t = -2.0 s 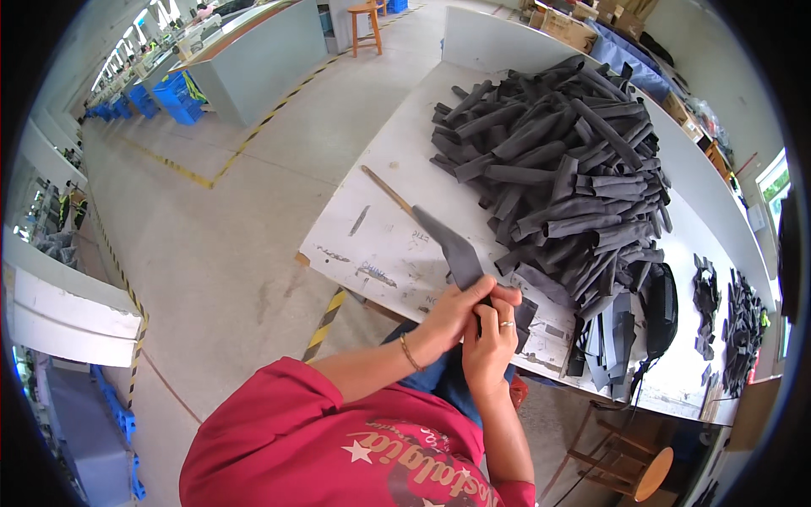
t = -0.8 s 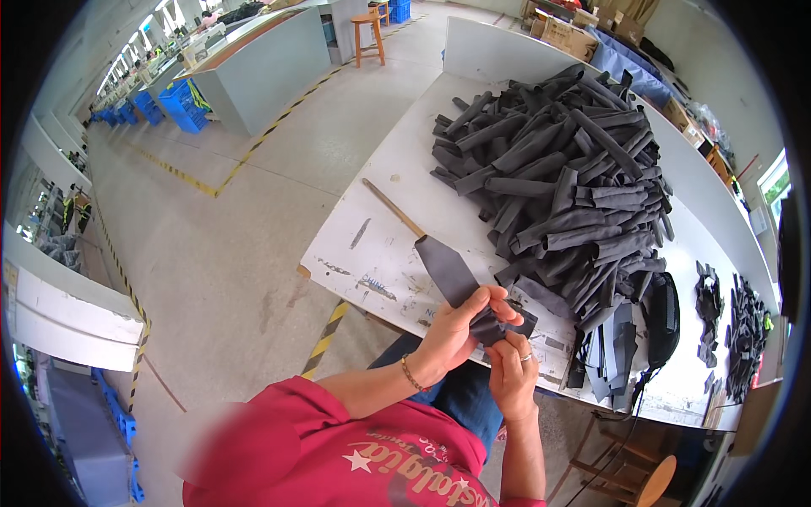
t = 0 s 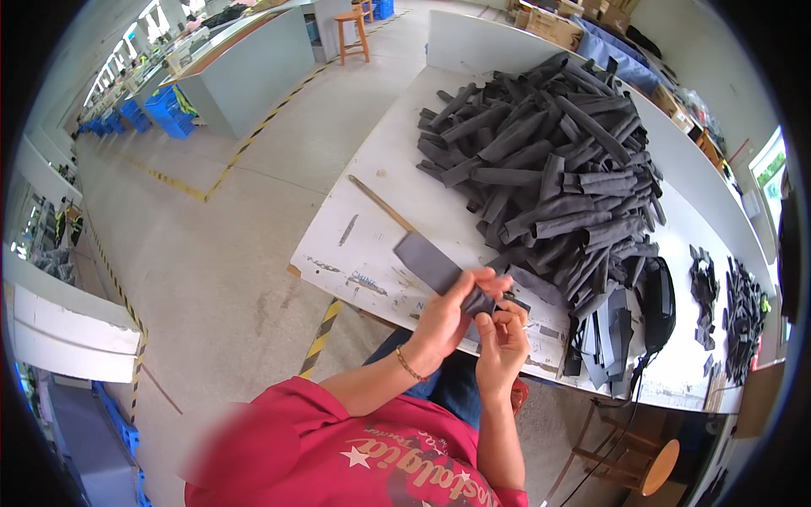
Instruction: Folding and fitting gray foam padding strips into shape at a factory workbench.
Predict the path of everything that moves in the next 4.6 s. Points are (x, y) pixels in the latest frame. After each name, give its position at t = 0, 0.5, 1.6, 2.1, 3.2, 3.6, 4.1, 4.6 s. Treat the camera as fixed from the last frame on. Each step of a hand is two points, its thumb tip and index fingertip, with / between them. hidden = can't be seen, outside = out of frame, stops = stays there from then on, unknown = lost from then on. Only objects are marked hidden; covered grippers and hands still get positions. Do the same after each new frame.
gray fabric sleeve: (446, 275) (455, 289) (496, 306) stops
gray fabric sleeve: (537, 286) (537, 286) (537, 286) (559, 283) (458, 264) (460, 266) (468, 274) (464, 262)
flat black insert strip: hidden hidden hidden hidden (521, 327) (509, 332) (509, 314) (508, 321)
left hand: (466, 272)/(490, 274) (465, 277)/(492, 279) (508, 297)/(512, 292) (541, 270)/(540, 268) (463, 264)/(475, 257) (471, 275)/(474, 257) (478, 284)/(482, 262) (490, 293)/(482, 251)
right hand: (482, 321)/(490, 325) (506, 320)/(498, 324) (585, 336)/(586, 337) (595, 331)/(598, 329) (512, 349)/(528, 338) (503, 347)/(518, 327) (516, 333)/(517, 315) (503, 329)/(519, 305)

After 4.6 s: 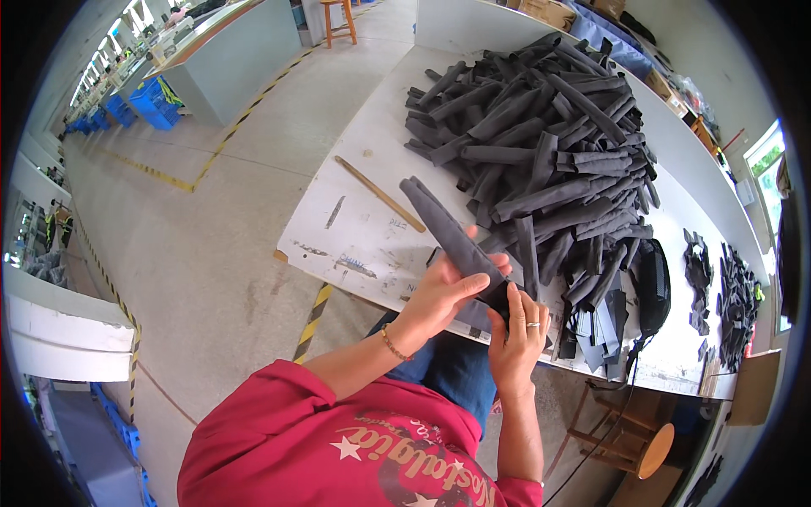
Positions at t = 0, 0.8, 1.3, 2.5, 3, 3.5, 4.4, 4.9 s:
gray fabric sleeve: (455, 241) (462, 253) (449, 250) (456, 261) (447, 267) (442, 264) (442, 273) (441, 275)
flat black insert strip: (502, 302) (490, 308) (475, 316) hidden hidden hidden hidden hidden
left hand: (482, 273)/(473, 229) (495, 267)/(510, 283) (481, 271)/(496, 277) (468, 247)/(478, 249) (458, 259)/(472, 268) (451, 258)/(465, 264) (441, 234)/(445, 248) (430, 235)/(445, 239)
right hand: (496, 310)/(512, 285) (485, 309)/(496, 294) (466, 316)/(475, 306) (477, 335)/(488, 331) (468, 325)/(476, 325) (463, 319)/(472, 317) (460, 326)/(470, 325) (463, 319)/(471, 316)

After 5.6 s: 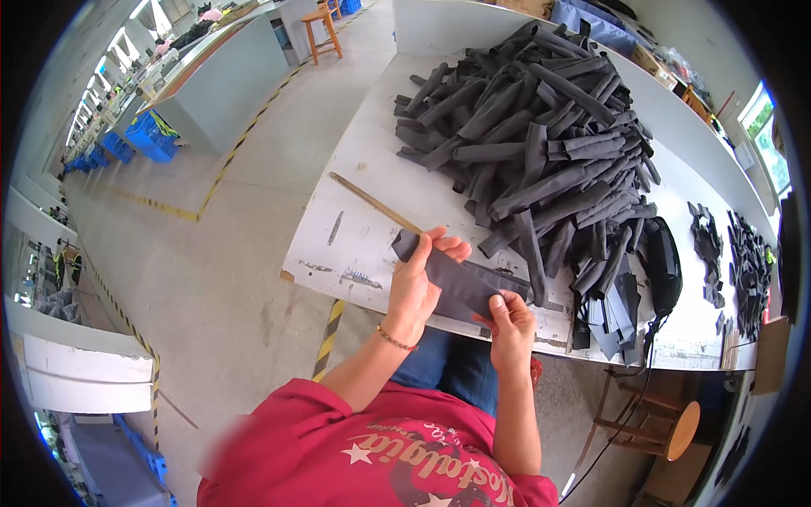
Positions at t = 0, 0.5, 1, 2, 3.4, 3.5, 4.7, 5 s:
gray fabric sleeve: (454, 276) (474, 275) (473, 308) (493, 311) stops
gray fabric sleeve: (531, 255) (531, 255) (531, 255) (496, 252) (504, 236) (508, 238) (514, 229) (501, 233)
flat black insert strip: hidden hidden hidden hidden (554, 299) (550, 296) (551, 297) (531, 305)
left hand: (421, 235)/(441, 230) (439, 243)/(451, 236) (446, 282)/(444, 273) (488, 258)/(499, 264) (510, 241)/(517, 245) (512, 243)/(520, 249) (530, 254)/(537, 250) (528, 254)/(537, 268)
right hand: (491, 297)/(489, 296) (519, 303)/(521, 307) (523, 322)/(537, 319) (603, 306)/(604, 304) (549, 309)/(560, 300) (548, 306)/(558, 298) (539, 296)/(557, 280) (527, 317)/(541, 295)

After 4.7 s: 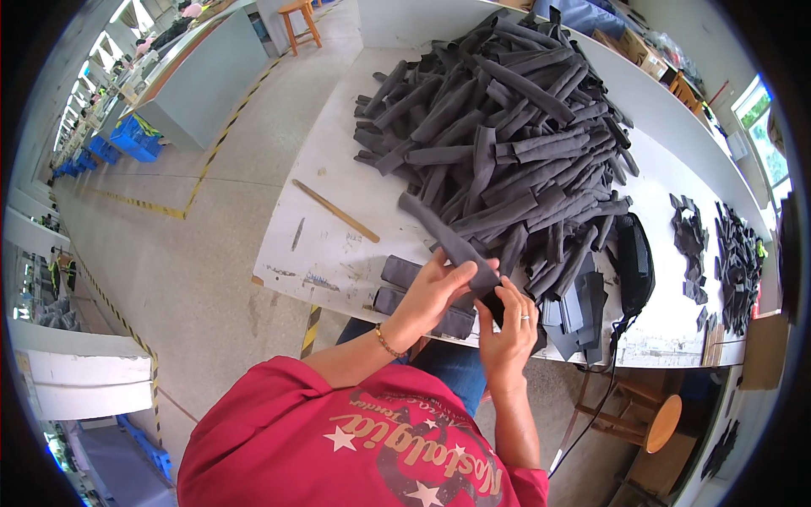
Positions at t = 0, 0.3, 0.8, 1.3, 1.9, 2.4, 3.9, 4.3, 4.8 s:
gray fabric sleeve: (451, 242) (441, 244) (435, 254) (424, 242) (434, 244) (429, 248) (423, 250) (435, 267) (429, 281)
flat black insert strip: (494, 305) (477, 311) (475, 302) hidden hidden hidden hidden hidden hidden
left hand: (472, 264)/(482, 258) (473, 262)/(485, 275) (464, 258)/(476, 272) (464, 267)/(477, 282) (447, 221)/(455, 229) (439, 233)/(460, 240) (423, 233)/(447, 233) (429, 245)/(451, 239) (406, 260)/(406, 251)
right hand: (484, 303)/(499, 290) (475, 321)/(486, 303) (463, 313)/(471, 306) (461, 306)/(465, 300) (466, 325)/(475, 321) (463, 314)/(469, 311) (471, 293)/(476, 299) (497, 289)/(490, 292) (482, 290)/(490, 286)

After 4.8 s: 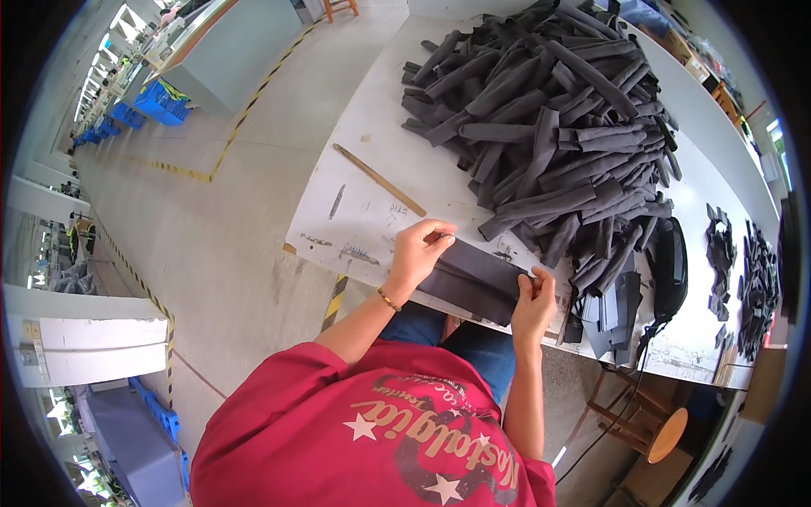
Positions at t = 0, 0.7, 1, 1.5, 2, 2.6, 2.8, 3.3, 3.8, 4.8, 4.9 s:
gray fabric sleeve: hidden hidden hidden (608, 237) (590, 219) (539, 229) (532, 227) (522, 226) (523, 234) (518, 237) (517, 241)
gray fabric sleeve: (617, 259) (617, 259) (617, 259) (617, 259) (647, 263) (647, 231) stops
flat black insert strip: hidden hidden hidden hidden hidden (576, 285) (579, 287) (559, 303) (558, 292) (537, 304) (534, 305)
left hand: (450, 238)/(451, 229) (465, 232)/(466, 226) (575, 283)/(575, 281) (614, 258)/(609, 249) (579, 231)/(589, 238) (537, 231)/(546, 218) (533, 233)/(541, 219) (529, 229)/(533, 225) (534, 246)/(535, 237) (551, 260)/(556, 249) (550, 259)/(556, 257)
right hand: (524, 277)/(533, 274) (564, 285)/(570, 290) (620, 301)/(622, 304) (593, 301)/(597, 298) (634, 318)/(643, 289) (559, 315)/(577, 299) (571, 318)/(585, 306) (554, 324)/(573, 299) (563, 310)/(569, 294) (527, 300)/(556, 282) (522, 300)/(548, 286)

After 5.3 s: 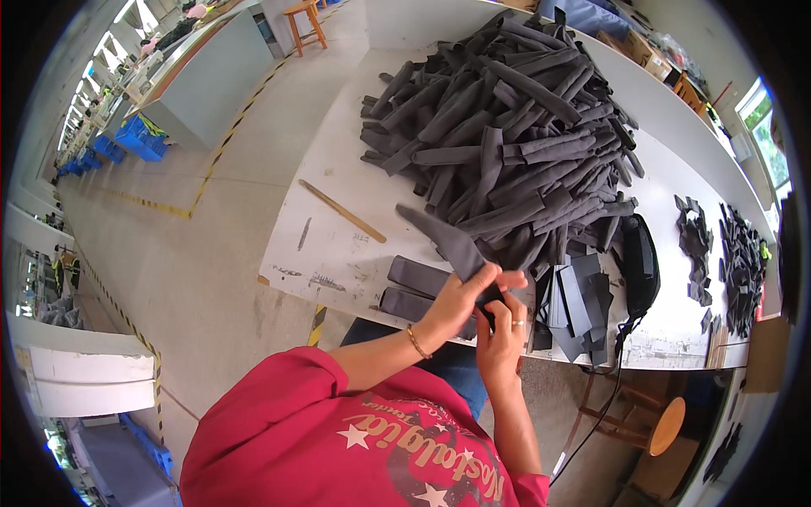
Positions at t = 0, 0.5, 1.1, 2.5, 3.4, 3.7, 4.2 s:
gray fabric sleeve: (457, 248) (453, 255) (450, 259) (440, 253) (435, 316) (438, 316) (418, 310)
left hand: (491, 261)/(499, 273) (484, 266)/(494, 268) (469, 259)/(493, 263) (449, 243)/(476, 238) (398, 298)/(397, 290) (410, 286)/(411, 281) (517, 275)/(507, 263)
right hand: (477, 316)/(490, 305) (486, 313)/(492, 309) (489, 314)/(496, 312) (487, 293)/(488, 292) (466, 336)/(484, 325) (483, 327)/(499, 322) (568, 300)/(576, 295)

